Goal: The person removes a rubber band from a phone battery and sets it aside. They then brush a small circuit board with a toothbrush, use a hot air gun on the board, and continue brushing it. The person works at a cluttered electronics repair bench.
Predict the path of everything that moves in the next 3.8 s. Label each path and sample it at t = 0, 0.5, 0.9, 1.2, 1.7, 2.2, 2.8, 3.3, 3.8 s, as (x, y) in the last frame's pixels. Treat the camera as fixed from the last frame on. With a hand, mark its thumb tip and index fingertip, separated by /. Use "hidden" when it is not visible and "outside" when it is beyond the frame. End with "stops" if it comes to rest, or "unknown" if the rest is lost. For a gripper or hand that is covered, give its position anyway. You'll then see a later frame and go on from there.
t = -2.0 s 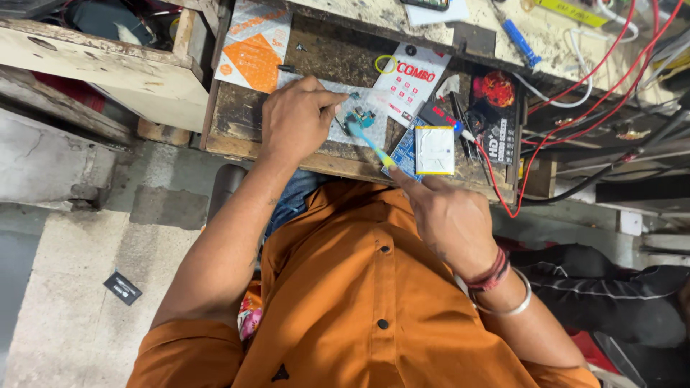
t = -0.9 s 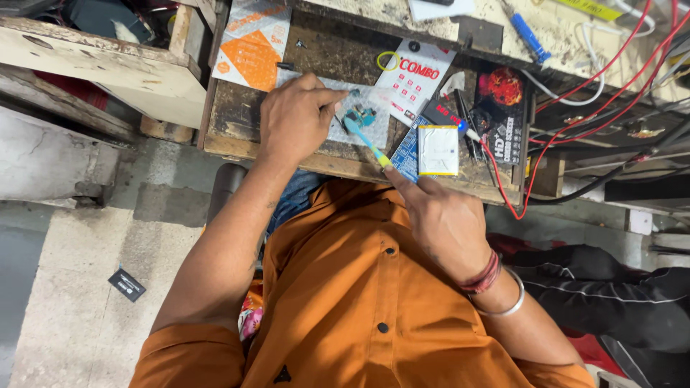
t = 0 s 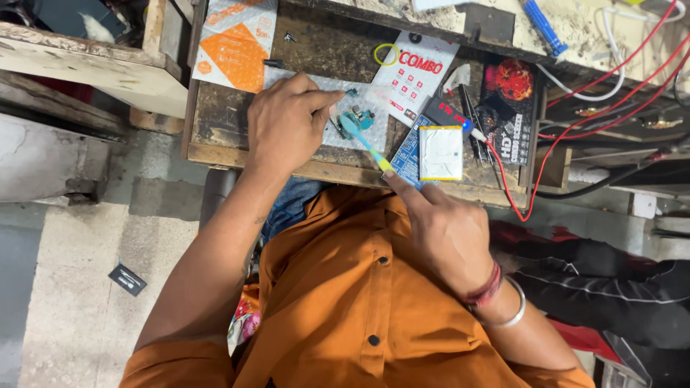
blue and yellow toothbrush: (384, 164) (391, 151) (386, 157) (378, 168) (377, 167) (383, 159) (380, 155) (372, 153) (375, 162)
right hand: (416, 207)/(396, 174) (411, 187)/(399, 153) (411, 196)/(395, 162) (410, 199)/(393, 165) (409, 198)/(393, 165) (410, 192)/(394, 158) (407, 191)/(390, 155) (399, 185)/(385, 150) (405, 192)/(391, 161)

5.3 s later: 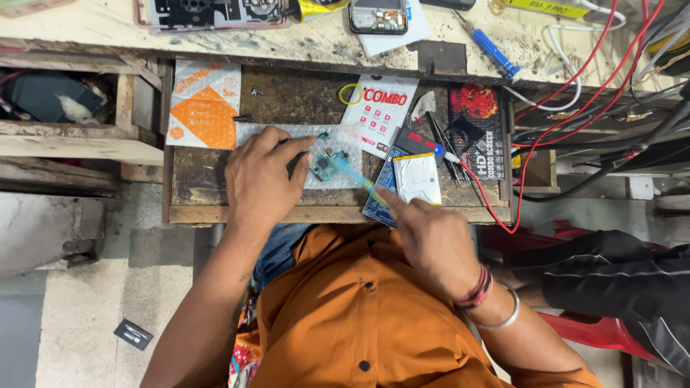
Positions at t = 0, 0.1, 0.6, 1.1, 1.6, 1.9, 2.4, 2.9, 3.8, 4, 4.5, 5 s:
blue and yellow toothbrush: (372, 189) (361, 203) (357, 219) (364, 206) (363, 203) (373, 188) (376, 187) (376, 186) (355, 191) (362, 192) (363, 199) (370, 188)
right hand: (392, 225)/(376, 194) (390, 227)/(373, 197) (386, 239)/(370, 210) (396, 229)/(376, 199) (394, 226)/(376, 199) (395, 221)/(377, 192) (396, 224)/(379, 195) (397, 221)/(379, 195) (390, 224)/(369, 192) (396, 222)/(371, 193) (394, 226)/(370, 195) (402, 217)/(381, 186)

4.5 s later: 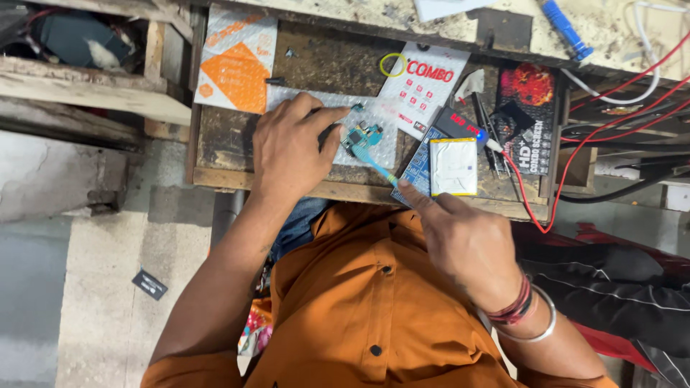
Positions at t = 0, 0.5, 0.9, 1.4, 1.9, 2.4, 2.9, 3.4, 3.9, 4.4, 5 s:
blue and yellow toothbrush: (392, 180) (401, 170) (387, 183) (389, 179) (393, 172) (389, 158) (390, 155) (392, 155) (394, 158) (392, 163) (378, 171)
right hand: (422, 212)/(400, 177) (431, 203)/(414, 168) (429, 216)/(407, 181) (425, 211)/(406, 177) (420, 207)/(405, 172) (415, 195)/(401, 161) (411, 196)/(399, 162) (414, 199)/(402, 167) (413, 202)/(402, 167) (411, 204)/(399, 168) (409, 205)/(397, 170)

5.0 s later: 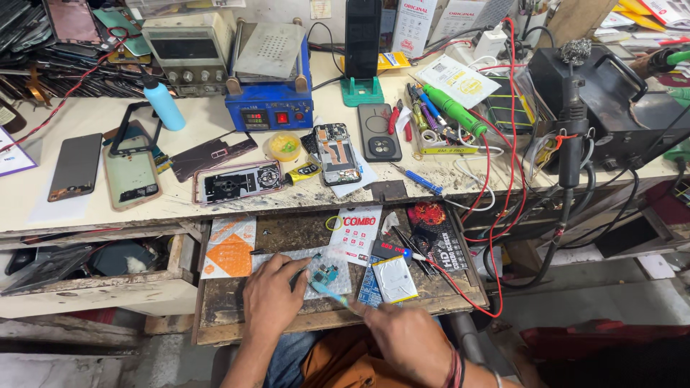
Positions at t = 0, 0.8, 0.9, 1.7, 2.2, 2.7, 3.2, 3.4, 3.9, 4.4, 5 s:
blue and yellow toothbrush: (348, 303) (359, 302) (416, 286) (359, 298) (358, 302) (458, 258) (443, 239) stops
black hot air gun: (572, 130) (572, 130) (572, 130) (572, 130) (572, 130) (572, 130) (572, 130) (572, 130) (568, 137) (613, 125) (405, 297)
right hand: (375, 322)/(357, 295) (381, 317)/(365, 297) (418, 300)/(411, 274) (382, 321)/(364, 293) (385, 324)/(363, 298) (471, 283)/(461, 261) (463, 247)/(461, 227) (592, 179)/(587, 171) (604, 162)/(564, 156) (661, 145)/(629, 139) (442, 329)/(449, 297)

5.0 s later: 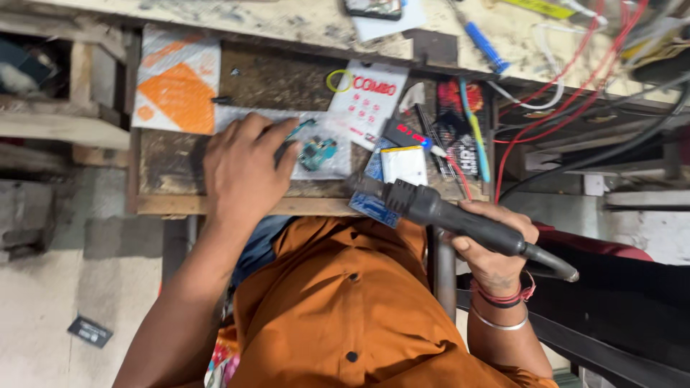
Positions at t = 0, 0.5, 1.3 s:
black hot air gun: (447, 216) (415, 206) (413, 207)
right hand: (453, 241)/(465, 204) (416, 222)/(440, 196) (416, 223)/(436, 196)

